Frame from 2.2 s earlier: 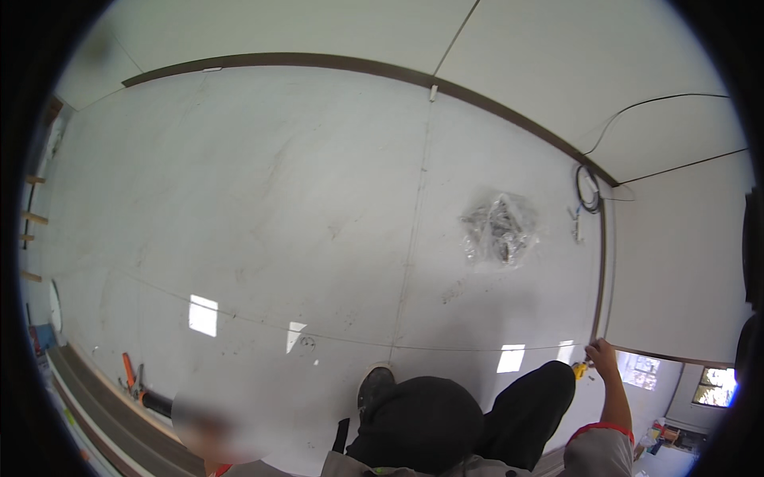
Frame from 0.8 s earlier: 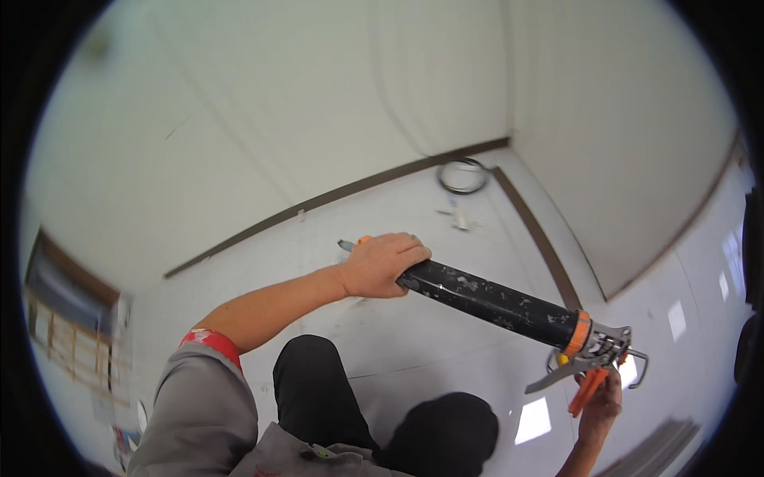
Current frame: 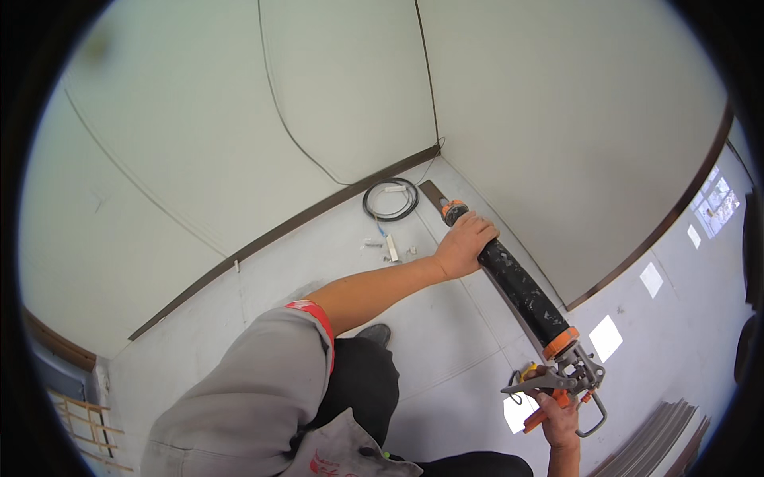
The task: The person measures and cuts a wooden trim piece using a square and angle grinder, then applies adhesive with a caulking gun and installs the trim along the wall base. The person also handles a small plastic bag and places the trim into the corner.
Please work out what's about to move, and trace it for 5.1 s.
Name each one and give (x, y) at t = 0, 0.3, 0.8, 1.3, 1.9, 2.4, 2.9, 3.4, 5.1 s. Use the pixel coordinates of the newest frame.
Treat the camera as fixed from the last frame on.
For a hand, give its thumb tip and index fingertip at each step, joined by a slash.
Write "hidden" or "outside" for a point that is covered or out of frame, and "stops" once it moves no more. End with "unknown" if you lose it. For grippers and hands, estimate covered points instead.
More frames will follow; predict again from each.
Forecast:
black and orange caulking gun: (523, 293) (531, 289) (524, 280) (523, 281) (520, 276) (511, 265) (543, 325) (543, 363) (573, 446)
left hand: (487, 255)/(498, 236) (493, 257)/(511, 238) (486, 252)/(507, 229) (485, 252)/(506, 230) (480, 252)/(487, 217) (463, 260)/(473, 237) (464, 261)/(474, 241) (461, 262)/(471, 240) (452, 252)/(463, 232)
right hand: (543, 400)/(542, 372) (546, 393)/(543, 373) (540, 387)/(531, 375) (543, 381)/(528, 379) (537, 378)/(526, 379) (532, 373)/(522, 375) outside/(535, 466) outside/(523, 475) outside

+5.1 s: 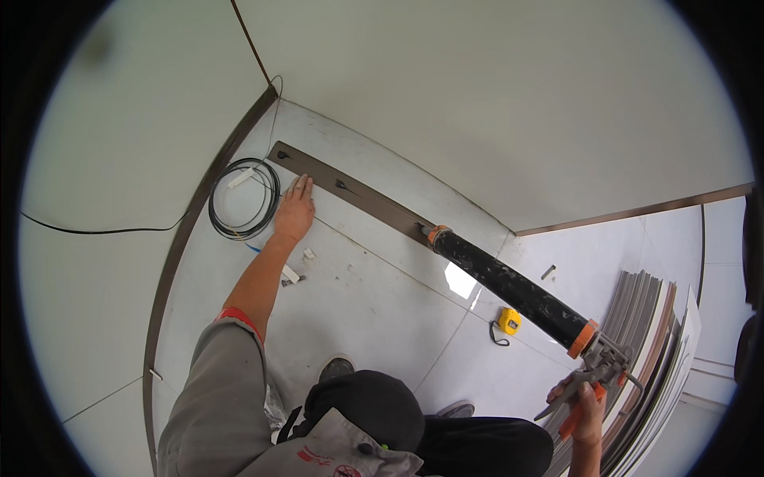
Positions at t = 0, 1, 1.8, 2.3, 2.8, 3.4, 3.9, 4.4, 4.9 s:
black and orange caulking gun: (525, 299) (531, 321) (560, 349) (561, 349) (568, 358) (577, 362) (577, 362) (582, 361) (586, 354)
left hand: (310, 202)/(308, 179) (380, 246)/(392, 227) stops
right hand: (585, 384)/(569, 381) (571, 400)/(570, 402) (591, 422)/(580, 421) (589, 422)/(579, 424) (588, 437)/(588, 435) (601, 434)/(589, 435) (601, 433)/(590, 436) (626, 446)/(599, 428) (643, 429)/(604, 417)

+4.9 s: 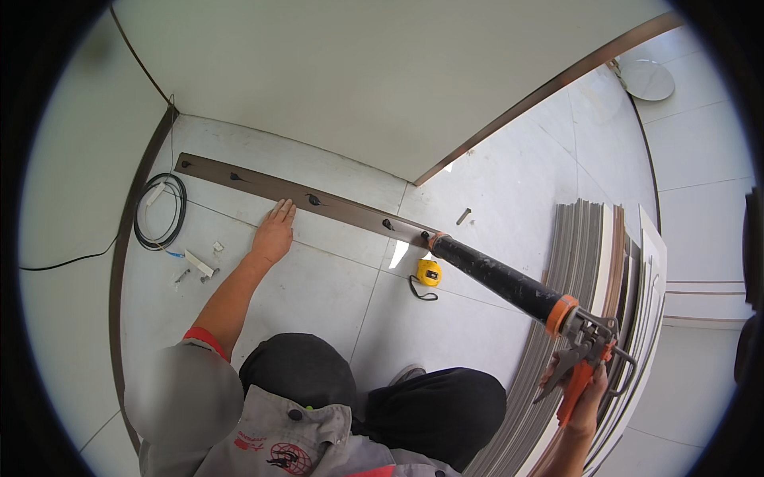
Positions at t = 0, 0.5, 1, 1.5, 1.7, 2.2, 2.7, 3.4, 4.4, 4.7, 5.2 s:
black and orange caulking gun: (511, 286) (504, 287) (548, 285) (520, 293) (511, 288) (476, 303) (544, 311) (487, 285) (386, 224) (353, 207) (416, 218)
left hand: (289, 230)/(292, 205) (288, 229)/(291, 206) (289, 228)/(293, 204) (291, 231)/(292, 204) (293, 232)/(294, 205) (295, 232)/(295, 205) (378, 248)/(373, 243) (389, 208)/(407, 226) (376, 204)/(398, 218) (371, 204)/(393, 216) (390, 203)/(413, 215)
right hand: (609, 360)/(558, 354) (574, 362)/(564, 348) (618, 359)/(600, 356) (585, 362)/(557, 361) (579, 353)/(553, 354) (540, 372)/(547, 358) (604, 404)/(579, 394) (554, 361)/(550, 342) (605, 308)/(562, 269) (562, 264)/(535, 244) (660, 314)/(600, 271)

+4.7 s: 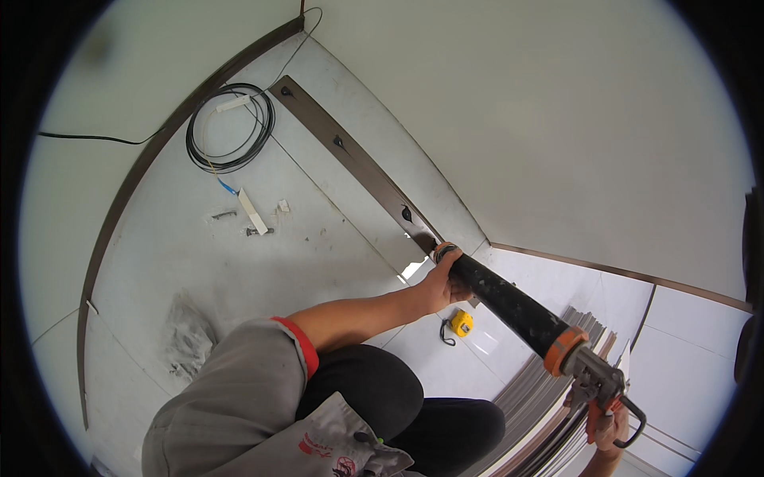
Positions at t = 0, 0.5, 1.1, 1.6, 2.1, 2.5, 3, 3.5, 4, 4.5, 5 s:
black and orange caulking gun: (522, 315) (554, 346) (530, 371) (581, 439) (578, 435) (566, 440) (553, 436) (547, 435) (565, 435) (565, 435) hidden
left hand: (459, 249)/(468, 267) (482, 264)/(489, 280) (522, 324)/(516, 319) (577, 378)/(568, 364) (520, 389)/(516, 370) (407, 287)/(399, 261) (373, 313)/(351, 292) (435, 354)/(417, 335) (439, 292)/(424, 287) (341, 151)/(338, 155) (322, 113)/(319, 122)
right hand: (610, 415)/(584, 375) (623, 446)/(601, 402) (509, 423)/(498, 408) (502, 423)/(531, 425) (537, 443)/(553, 441) (531, 448)/(542, 449) (522, 444)/(533, 445) (522, 448)/(540, 449) (510, 313)/(508, 308) (477, 294)/(474, 291) (482, 291)/(480, 291)

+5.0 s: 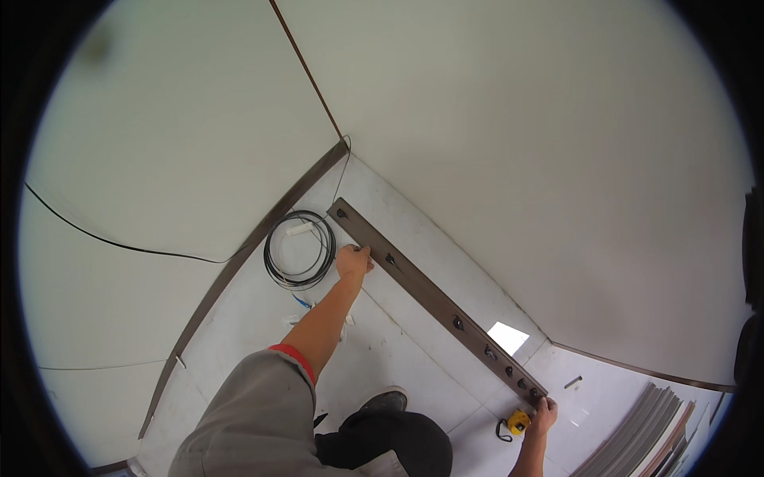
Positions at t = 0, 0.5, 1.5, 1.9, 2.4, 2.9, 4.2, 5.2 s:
short dark brown trim strip: (437, 302) (442, 289) (445, 251) (440, 244) (439, 244) (439, 244) (446, 252) (444, 254)
left hand: (367, 246)/(366, 256) (379, 232)/(378, 235) (388, 187)/(375, 181) (379, 175)/(355, 163) (380, 174)/(356, 161) (379, 173)/(355, 159) (359, 164)/(344, 158) (355, 168)/(348, 161)
right hand: (544, 398)/(543, 397) (555, 395)/(555, 396) (550, 382)/(550, 378) (547, 380)/(547, 377) (545, 383)/(545, 380) (545, 379)/(545, 376) (551, 350)/(553, 348) (548, 344)/(552, 342)

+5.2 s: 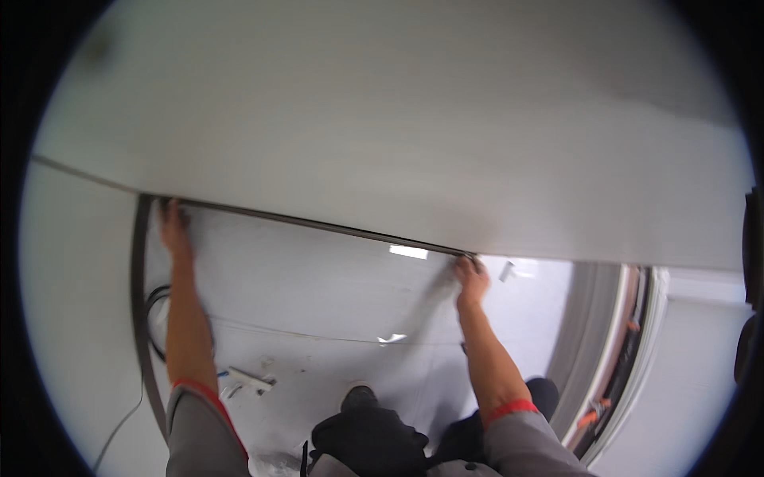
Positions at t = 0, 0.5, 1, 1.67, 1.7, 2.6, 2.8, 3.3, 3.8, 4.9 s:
short dark brown trim strip: (313, 224) (314, 205) (311, 208) (327, 208) (323, 208) (323, 208) (318, 213) (320, 213) (341, 219) (371, 227)
left hand: (177, 200)/(169, 195) (201, 178)/(188, 172) (229, 191)/(212, 180) (319, 199)/(296, 186) (326, 205)/(303, 191) (324, 207)/(322, 197) (238, 195)/(231, 180) (293, 206)/(278, 187) (451, 258)/(452, 256) (421, 240)/(410, 238)
right hand: (467, 261)/(470, 255) (487, 261)/(486, 253) (484, 260)/(481, 252) (480, 261)/(476, 253) (477, 261)/(473, 252) (481, 266)/(475, 256) (480, 266)/(476, 257) (481, 267)/(476, 258) (465, 265)/(462, 254) (502, 282)/(502, 277)

